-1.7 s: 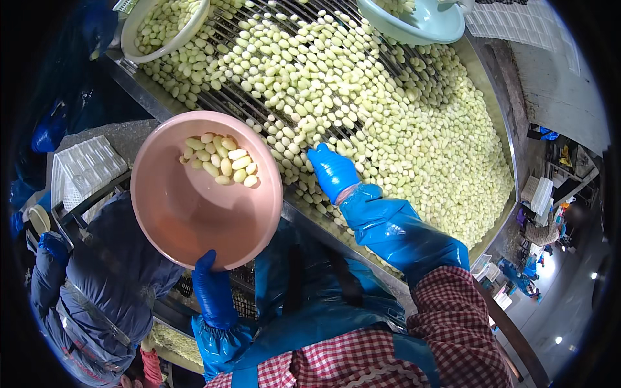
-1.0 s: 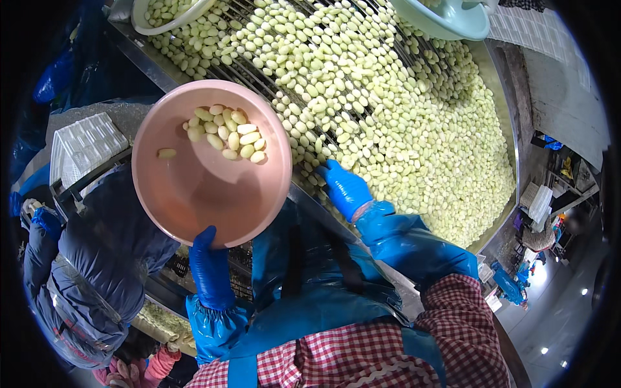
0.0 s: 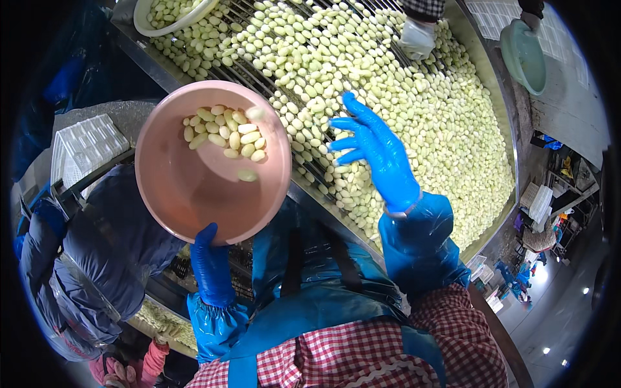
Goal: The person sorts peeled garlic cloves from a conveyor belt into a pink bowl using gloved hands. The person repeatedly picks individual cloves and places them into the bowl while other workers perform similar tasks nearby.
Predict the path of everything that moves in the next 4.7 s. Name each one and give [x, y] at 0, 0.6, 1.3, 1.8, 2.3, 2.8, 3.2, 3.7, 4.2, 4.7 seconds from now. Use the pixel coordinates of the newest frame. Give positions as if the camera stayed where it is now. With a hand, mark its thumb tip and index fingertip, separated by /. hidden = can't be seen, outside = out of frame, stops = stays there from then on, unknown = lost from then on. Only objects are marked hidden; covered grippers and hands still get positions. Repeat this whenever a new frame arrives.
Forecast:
peeled garlic clove: hidden hidden hidden [410, 138] [394, 135] [407, 138] [182, 165] hidden hidden hidden
right hand: [354, 133]/[342, 110] [322, 134]/[329, 108] [409, 142]/[413, 134] [412, 138]/[410, 133] [393, 137]/[396, 129] [412, 131]/[401, 123] [377, 99]/[379, 85] [379, 115]/[381, 103] [396, 95]/[392, 89] [363, 134]/[368, 129]

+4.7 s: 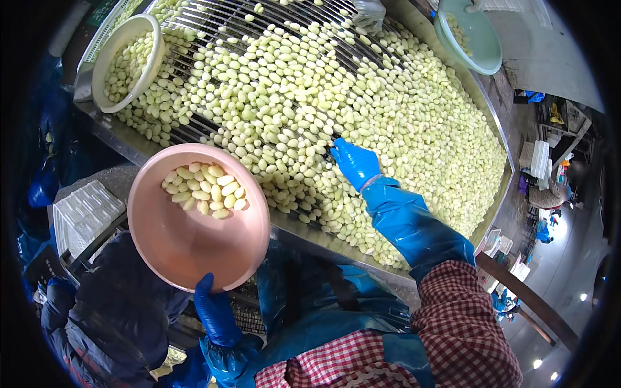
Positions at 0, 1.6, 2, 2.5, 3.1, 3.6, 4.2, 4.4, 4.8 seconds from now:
peeled garlic clove: hidden hidden [334, 136] [341, 134] [177, 219] hidden hidden hidden hidden
right hand: [334, 153]/[338, 146] [321, 116]/[317, 109] [332, 142]/[326, 129] [330, 140]/[328, 129] [302, 166]/[299, 156] [319, 150]/[317, 146] [296, 168]/[290, 158] [307, 155]/[301, 151] [340, 118]/[345, 116]

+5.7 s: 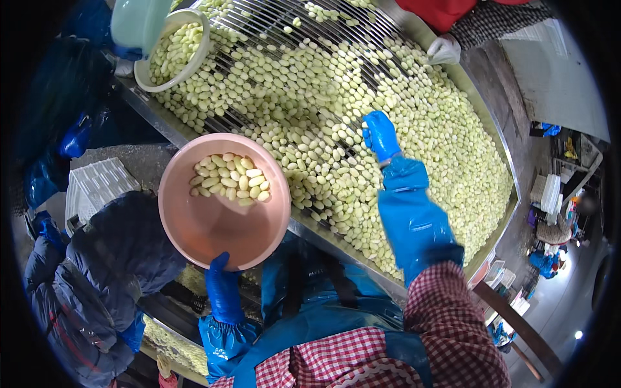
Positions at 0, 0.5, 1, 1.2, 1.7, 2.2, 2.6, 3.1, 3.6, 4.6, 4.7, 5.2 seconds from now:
pink plastic bowl: [224, 202] [230, 199] [227, 202] [225, 204] [231, 204] [232, 206] [232, 205] [229, 205] [226, 196] [195, 214] [191, 214] [182, 185]
left hand: [224, 256]/[219, 241] [225, 255]/[221, 241] [225, 257]/[222, 245] [225, 256]/[224, 243] [227, 257]/[223, 242] [226, 259]/[223, 246] [227, 259]/[226, 247] [222, 258]/[222, 245] [220, 251]/[219, 235] [181, 260]/[188, 246] [176, 262]/[183, 247] [167, 237]/[181, 225]
right hand: [366, 118]/[366, 121] [327, 96]/[322, 86] [320, 98]/[319, 89] [313, 96]/[313, 81] [310, 97]/[315, 91] [290, 51]/[287, 46] [286, 55]/[289, 45] [286, 54]/[295, 46] [283, 149]/[277, 129] [309, 117]/[324, 105] [289, 115]/[308, 98] [306, 215]/[306, 195]

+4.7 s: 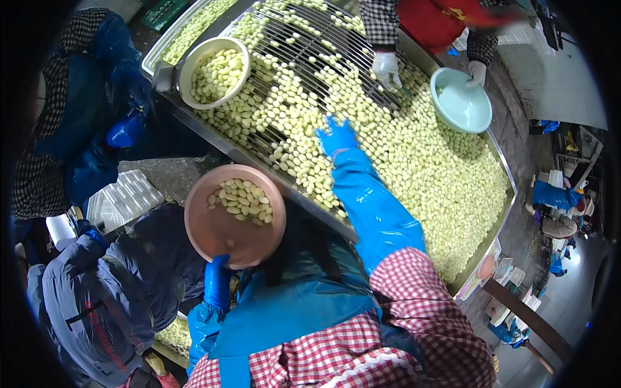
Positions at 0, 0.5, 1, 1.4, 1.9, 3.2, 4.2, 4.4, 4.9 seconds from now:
pink plastic bowl: [235, 216] [229, 191] [227, 200] [219, 206] [217, 207] [225, 210] [234, 209] [231, 207] [249, 210]
left hand: [223, 258]/[226, 246] [217, 235]/[226, 226] [216, 244]/[222, 236] [214, 248]/[221, 240] [214, 247]/[218, 241] [219, 256]/[221, 250] [222, 253]/[227, 248] [221, 252]/[225, 246] [241, 254]/[241, 246]
right hand: [311, 134]/[325, 119] [330, 215]/[328, 199] [318, 151]/[315, 141] [348, 167]/[344, 158] [294, 193]/[289, 170] [307, 181]/[300, 177] [309, 181]/[311, 179] [296, 183]/[291, 171] [309, 98]/[309, 97]

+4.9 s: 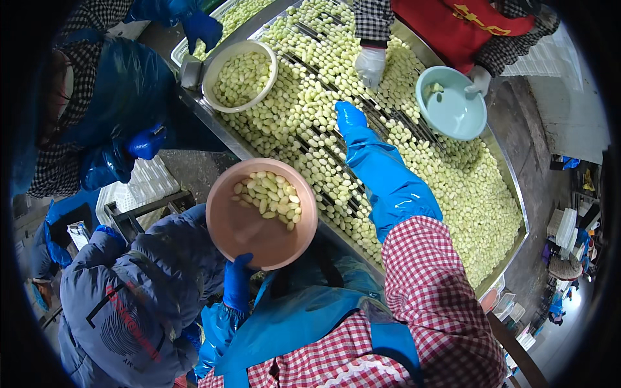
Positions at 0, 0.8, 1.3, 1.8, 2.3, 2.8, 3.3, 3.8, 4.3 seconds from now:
pink plastic bowl: [261, 214] [267, 211] [272, 206] [267, 208] [274, 208] stops
left hand: [246, 255]/[248, 247] [253, 252]/[254, 243] [253, 249]/[258, 240] [247, 252]/[249, 247] [256, 247]/[260, 237] stops
right hand: [337, 109]/[337, 108] [344, 160]/[339, 146] [375, 211]/[381, 193] [390, 161]/[386, 153] [372, 173]/[370, 164] [360, 174]/[359, 169] [360, 160]/[360, 154] [378, 184]/[381, 173] [355, 201]/[355, 195]

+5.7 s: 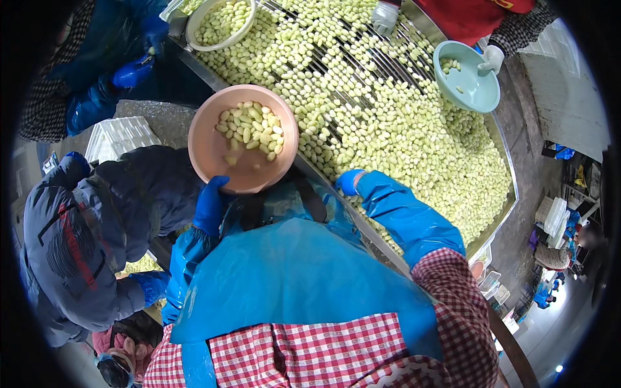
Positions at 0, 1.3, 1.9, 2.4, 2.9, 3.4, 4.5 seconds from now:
pink plastic bowl: [243, 139] [233, 152] stops
left hand: [226, 177]/[232, 171] [219, 192]/[226, 186] [215, 191]/[221, 187] [217, 194]/[220, 190] [215, 189]/[221, 185] stops
right hand: [342, 183]/[337, 180] [340, 127]/[338, 119] [305, 132]/[300, 125] [310, 119]/[311, 113] [315, 124]/[319, 122] [303, 139]/[304, 137] [298, 115]/[295, 107]

